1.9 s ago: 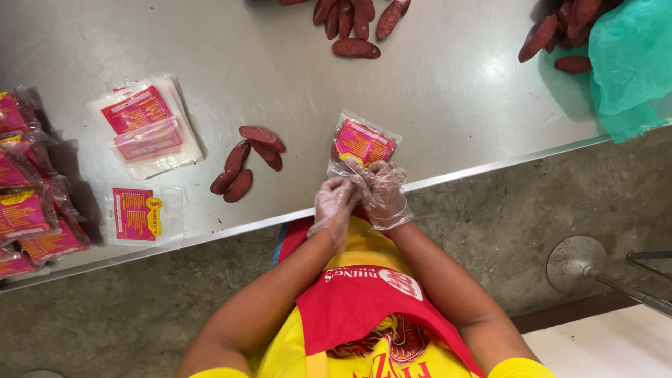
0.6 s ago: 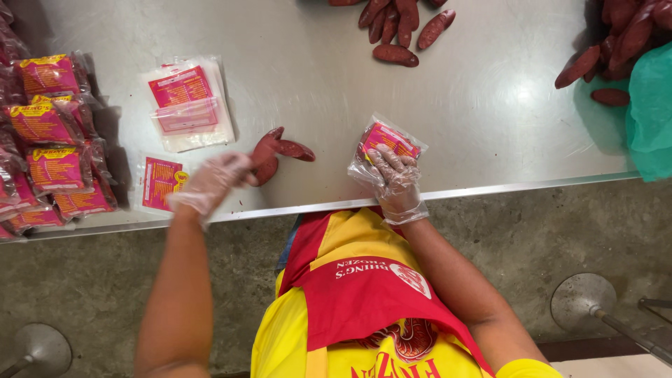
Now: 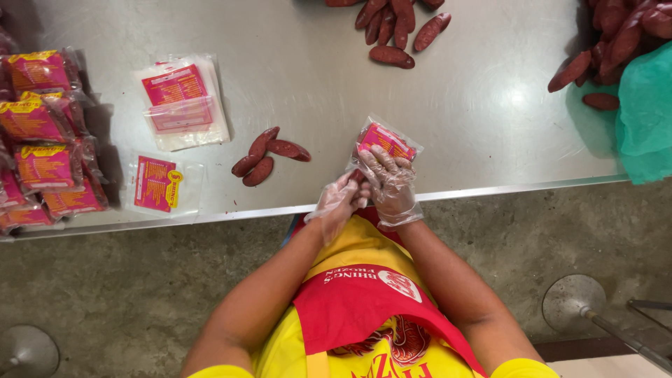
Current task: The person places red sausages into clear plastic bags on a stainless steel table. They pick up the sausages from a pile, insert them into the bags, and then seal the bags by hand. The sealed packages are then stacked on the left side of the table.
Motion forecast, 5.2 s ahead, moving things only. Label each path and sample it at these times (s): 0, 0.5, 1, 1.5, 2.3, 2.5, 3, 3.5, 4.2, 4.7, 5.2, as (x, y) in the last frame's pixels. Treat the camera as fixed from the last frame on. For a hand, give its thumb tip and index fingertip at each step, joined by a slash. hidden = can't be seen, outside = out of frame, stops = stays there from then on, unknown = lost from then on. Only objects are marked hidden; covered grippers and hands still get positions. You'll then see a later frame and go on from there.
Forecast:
clear plastic bag with pink label: (384, 150) (383, 150) (380, 153) (376, 149) (369, 145) (370, 148) (379, 154) (382, 154) (379, 153) (386, 156) (387, 156)
red sausage: (247, 165) (247, 165) (243, 161) (239, 161) (350, 177) hidden hidden hidden hidden hidden hidden
red sausage: (264, 142) (264, 142) (264, 142) (264, 142) (264, 142) (264, 142) (271, 143) (351, 196) (377, 183) hidden hidden
red sausage: (258, 171) (258, 171) (258, 171) (258, 171) (258, 171) (258, 171) (258, 171) (258, 171) (258, 171) (286, 211) (378, 197)
left hand: (357, 180)/(365, 173) (330, 170)/(336, 164) (238, 169)/(237, 154) (243, 167)/(235, 148) (362, 179)/(357, 181) (375, 173)/(382, 173) (277, 181)/(284, 146) (323, 202)/(330, 203) (367, 173)/(372, 176) (260, 224)/(264, 204) (351, 207)/(353, 198)
right hand: (368, 176)/(362, 161) (367, 172)/(362, 157) (380, 180)/(383, 149) (378, 186)/(380, 154) (368, 183)/(367, 166) (369, 187)/(368, 168) (371, 182)/(378, 162) (376, 183)/(379, 164) (378, 185)/(375, 168) (371, 182)/(383, 160) (370, 184)/(368, 167)

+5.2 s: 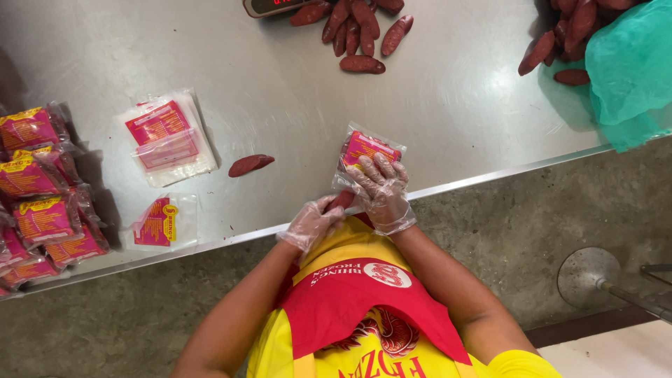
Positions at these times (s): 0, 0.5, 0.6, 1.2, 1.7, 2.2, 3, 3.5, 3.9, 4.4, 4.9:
clear plastic bag with pink label: (370, 158) (369, 159) (370, 160) (365, 161) (372, 160) (370, 160) (375, 160) (381, 172) (383, 172) (374, 169) (380, 207)
red sausage: (250, 165) (250, 165) (250, 165) (282, 187) (366, 193) (379, 186) hidden hidden hidden hidden hidden
left hand: (342, 212)/(344, 203) (349, 174)/(357, 173) (348, 176)/(358, 176) (271, 201)/(275, 186) (348, 201)/(354, 189) (358, 194)/(365, 190) (345, 183)/(352, 166) (360, 172)/(370, 161) (377, 176)/(373, 173) (362, 188)/(352, 202) (361, 190)/(376, 192)
right hand: (357, 187)/(352, 171) (356, 191)/(348, 175) (355, 191)/(347, 174) (367, 196)/(371, 169) (372, 197)/(370, 180) (371, 195)/(367, 180) (386, 190)/(385, 166) (400, 169)/(397, 156) (402, 162)/(397, 151) (394, 143)/(364, 144) (362, 193)/(344, 193)

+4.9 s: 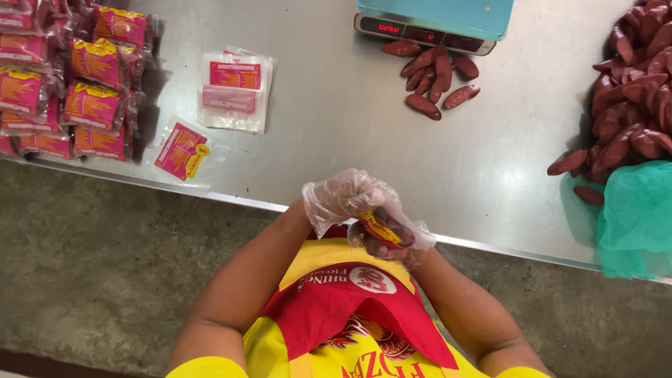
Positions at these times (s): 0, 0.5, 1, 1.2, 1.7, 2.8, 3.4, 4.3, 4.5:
clear plastic bag with pink label: (386, 226) (360, 194) (353, 197) (356, 199) (373, 199) (207, 93) (139, 63) (140, 56) (140, 56)
bunch of red sausages: (434, 75) (434, 75) (434, 75) (434, 75) (434, 75) (434, 75) (434, 75) (466, 69) (467, 73)
left hand: (381, 201)/(390, 209) (347, 168)/(360, 172) (343, 198)/(341, 201) (346, 186)/(342, 190) (360, 214)/(371, 183) (204, 108)/(184, 94) (134, 49)/(135, 28) (431, 80)/(429, 49) (457, 73)/(446, 58)
right hand: (373, 208)/(354, 203) (369, 183)/(368, 181) (367, 203)/(371, 207) (372, 190)/(371, 186) (379, 182)/(379, 169) (321, 206)/(329, 193) (327, 190)/(331, 187) (492, 97)/(507, 91) (491, 71)/(493, 69)

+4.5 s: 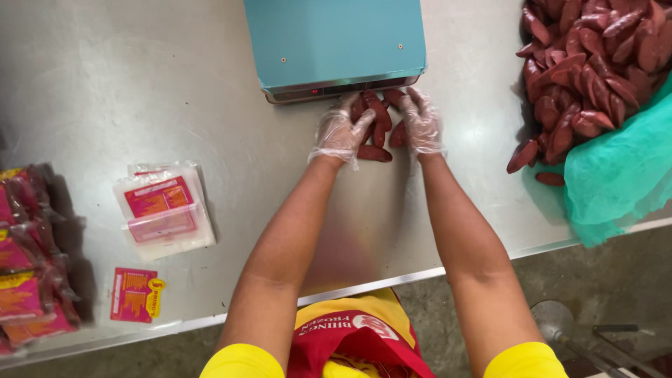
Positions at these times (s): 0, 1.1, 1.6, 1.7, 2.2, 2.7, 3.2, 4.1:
clear plastic bag with pink label: (142, 295) (163, 300) (141, 317) (146, 322) (187, 275) (209, 256) (184, 263) (249, 242)
bunch of red sausages: (378, 124) (331, 241) stops
left hand: (370, 118)/(357, 97) (215, 293)/(191, 284) (180, 309)/(182, 303) (171, 303)/(173, 299) (210, 268)/(201, 241) (237, 256)/(236, 232) (216, 254)/(217, 229) (255, 238)/(266, 227)
right hand: (405, 102)/(407, 92) (333, 228)/(330, 220) (200, 301)/(186, 292) (204, 289)/(193, 289) (238, 245)/(240, 234) (247, 248)/(251, 243) (227, 262)/(235, 251) (286, 249)/(276, 240)

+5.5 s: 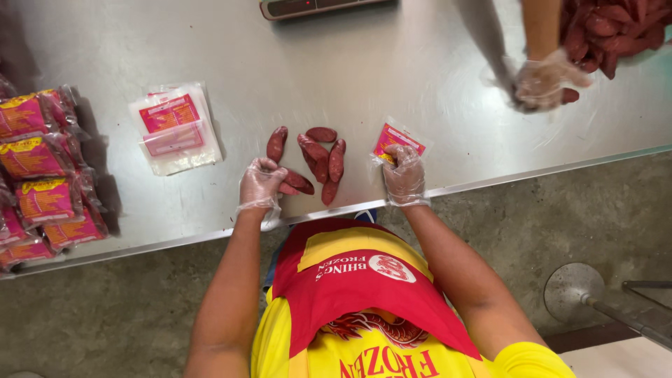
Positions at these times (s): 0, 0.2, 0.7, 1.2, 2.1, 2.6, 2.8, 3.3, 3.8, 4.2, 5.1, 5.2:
clear plastic bag with pink label: (399, 146) (399, 147) (400, 147) (390, 143) (393, 138) (392, 142) (390, 141) (381, 136) stops
red sausage: (286, 188) (286, 186) (284, 197) (298, 198) (371, 166) hidden hidden hidden hidden hidden hidden hidden
red sausage: (319, 168) (319, 168) (319, 168) (319, 168) (319, 168) (319, 168) (319, 168) (335, 177) (358, 164) hidden hidden hidden
red sausage: (276, 144) (276, 144) (276, 144) (276, 144) (276, 144) (276, 144) (276, 144) (276, 144) (276, 144) (264, 129) (368, 170) (359, 170)
left hand: (284, 171)/(274, 167) (278, 171)/(272, 168) (285, 209)/(284, 179) (292, 206)/(290, 199) (370, 162)/(373, 165) (344, 141)/(342, 137) (304, 146)/(312, 136) (333, 179)/(328, 187) (356, 162)/(361, 168) (270, 142)/(252, 136) (354, 185)/(353, 180) (344, 181)/(346, 181)
right hand: (387, 161)/(388, 151) (385, 162)/(387, 152) (389, 161)/(389, 151) (364, 156)/(375, 145) (377, 162)/(371, 145) (387, 160)/(379, 138) (382, 154)/(382, 133) (379, 152)/(373, 133) (362, 161)/(358, 143) (377, 156)/(369, 138) (384, 162)/(379, 141) (385, 170)/(380, 145)

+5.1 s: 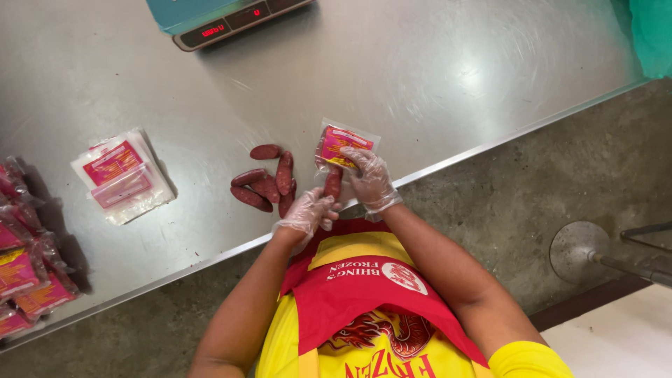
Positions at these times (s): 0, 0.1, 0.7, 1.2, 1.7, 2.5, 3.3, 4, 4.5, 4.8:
clear plastic bag with pink label: (345, 149) (343, 149) (342, 148) (345, 149) (338, 156) (338, 163) (339, 165) (341, 151) stops
red sausage: (333, 184) (324, 185) (326, 167) hidden hidden hidden hidden hidden hidden hidden
red sausage: (285, 172) (285, 172) (285, 172) (285, 172) (294, 170) (343, 189) hidden hidden hidden hidden
red sausage: (287, 202) (287, 202) (287, 202) (287, 202) (287, 202) (287, 202) (288, 194) (299, 208) (299, 200) (299, 200)
left hand: (329, 198)/(329, 191) (319, 195)/(322, 193) (344, 180)/(342, 182) (349, 174)/(350, 173) (296, 179)/(287, 171) (342, 197)/(336, 200) (311, 196)/(304, 189) (296, 213)/(297, 208) (283, 192)/(276, 183) (282, 186)/(279, 177)
right hand: (353, 169)/(343, 150) (356, 177)/(344, 153) (349, 181)/(340, 161) (351, 187)/(341, 167) (353, 160)/(349, 161) (333, 137)/(321, 128) (329, 141)/(321, 136) (349, 175)/(342, 155) (344, 172)/(339, 161) (345, 175)/(339, 162)

